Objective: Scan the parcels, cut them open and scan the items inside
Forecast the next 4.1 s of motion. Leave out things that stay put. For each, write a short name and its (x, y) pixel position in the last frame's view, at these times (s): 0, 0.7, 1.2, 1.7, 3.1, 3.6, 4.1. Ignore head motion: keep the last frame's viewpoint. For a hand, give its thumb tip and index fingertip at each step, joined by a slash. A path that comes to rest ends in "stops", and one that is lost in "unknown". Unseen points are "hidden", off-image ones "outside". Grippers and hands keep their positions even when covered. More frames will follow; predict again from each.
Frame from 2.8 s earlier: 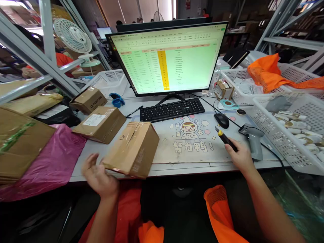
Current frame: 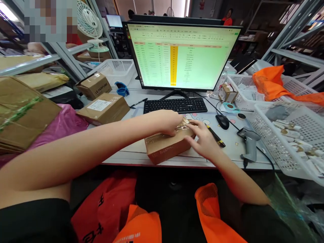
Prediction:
taped cardboard parcel: (170, 142) (165, 139) (164, 140) (168, 130) hidden hidden hidden
left hand: (172, 132)/(177, 123) (171, 115)/(171, 111) (151, 147)/(151, 136) (153, 144)/(154, 128) unknown
right hand: (187, 135)/(186, 124) (178, 146)/(179, 134) (187, 160)/(182, 147) (186, 124)/(181, 112) unknown

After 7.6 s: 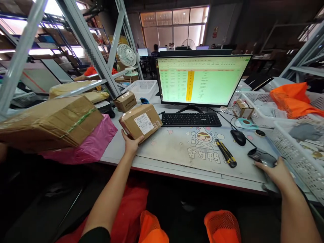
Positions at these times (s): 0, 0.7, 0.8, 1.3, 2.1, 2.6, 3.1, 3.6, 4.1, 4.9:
black and yellow utility knife: (226, 153) (226, 153) (226, 153) (226, 153) (224, 148) (194, 164) (184, 160) (227, 149) (210, 163) (164, 151)
cardboard parcel with beauty lettering: (141, 123) (170, 144) (161, 147) (152, 146) (151, 145) (157, 145) (157, 144) (138, 147) (136, 146) (142, 140)
gray barcode scanner: (264, 160) (246, 172) (259, 170) (269, 160) stops
left hand: (145, 136)/(122, 130) (175, 164)/(147, 152) (164, 165)/(139, 152) (139, 145)/(134, 133) (166, 156)/(164, 144) (170, 160)/(167, 143) (170, 160)/(168, 146) (124, 160)/(132, 148) (118, 146)/(122, 133) (153, 149)/(152, 139)
right hand: (255, 161)/(278, 158) (233, 178)/(234, 178) (247, 171)/(250, 177) (226, 135)/(226, 137) (222, 154)/(230, 154) (199, 171)/(193, 159) (187, 169)/(183, 155) (226, 150)/(226, 142) (211, 167)/(207, 156) (166, 158)/(165, 146)

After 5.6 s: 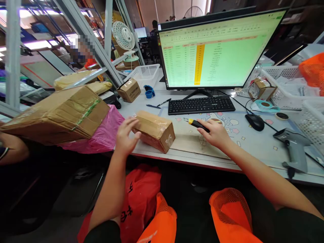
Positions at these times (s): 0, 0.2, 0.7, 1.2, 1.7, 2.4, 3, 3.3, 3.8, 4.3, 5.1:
black and yellow utility knife: (198, 125) (202, 128) (178, 137) (235, 129) (188, 130) (240, 120) (238, 132) stops
cardboard parcel with beauty lettering: (153, 131) (157, 132) (171, 134) (173, 136) (174, 137) (177, 139) (174, 139) (174, 140) (173, 142) (172, 141) (176, 141)
left hand: (143, 130)/(142, 120) (149, 134)/(139, 120) (170, 146)/(165, 140) (165, 146)/(164, 140) (168, 129)/(173, 116) (170, 131)/(173, 120) (172, 133)/(183, 113) (172, 130)/(181, 117) (173, 130)/(178, 120) (172, 126)/(177, 121) (167, 123)/(171, 118)
right hand: (198, 128)/(197, 119) (204, 132)/(201, 120) (182, 141)/(180, 132) (235, 129)/(236, 128) (191, 133)/(188, 126) (236, 122)/(237, 120) (187, 137)/(184, 124) (185, 134)/(181, 123) (184, 139)/(180, 129) (185, 138)/(181, 130) (192, 165)/(184, 151)

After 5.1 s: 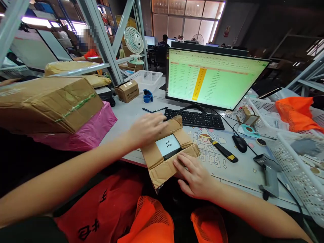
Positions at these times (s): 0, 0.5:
left hand: (162, 133)/(166, 129) (139, 167)/(134, 174)
right hand: (181, 179)/(175, 164) (191, 134)/(189, 136)

